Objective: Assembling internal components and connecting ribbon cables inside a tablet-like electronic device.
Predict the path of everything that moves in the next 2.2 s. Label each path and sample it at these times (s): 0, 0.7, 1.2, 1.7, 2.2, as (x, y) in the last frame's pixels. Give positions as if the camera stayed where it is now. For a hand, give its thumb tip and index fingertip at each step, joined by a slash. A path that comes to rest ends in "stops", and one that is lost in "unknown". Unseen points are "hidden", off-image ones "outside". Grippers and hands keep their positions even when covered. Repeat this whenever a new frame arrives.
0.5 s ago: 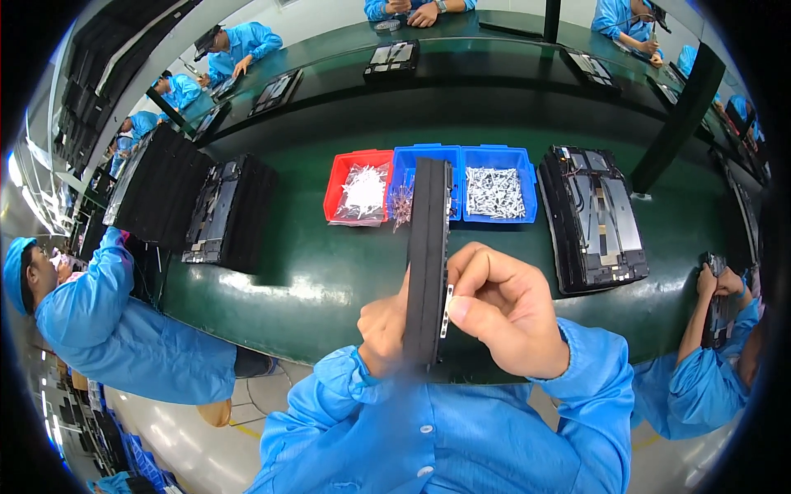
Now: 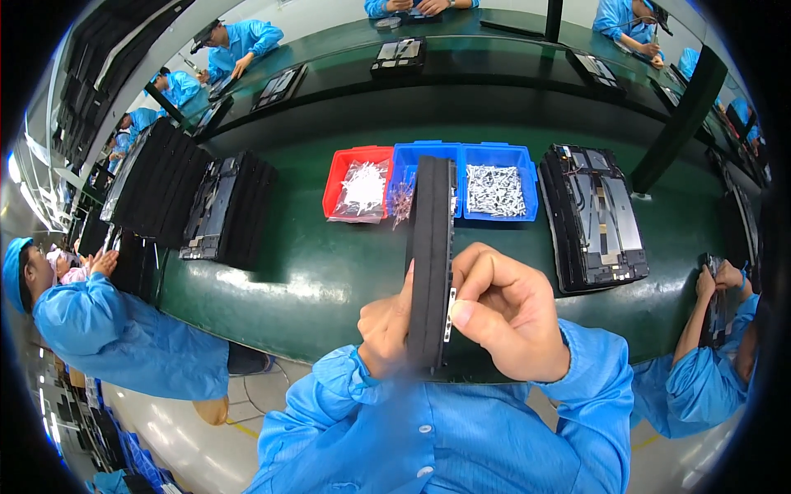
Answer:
open tablet assembly with black foam pad: (431, 263) (439, 264) (442, 266) (447, 265) (557, 236)
small white side-button strip: (450, 315) (457, 316) (463, 318) (468, 315) hidden
left hand: (432, 301)/(414, 262) (446, 306)/(422, 262) (435, 313)/(434, 297) (440, 311)/(430, 263) (512, 296)/(486, 248)
right hand: (455, 311)/(463, 312) (460, 314)/(467, 312) (467, 299)/(468, 291) (468, 351)/(485, 286) (607, 263)/(614, 226)

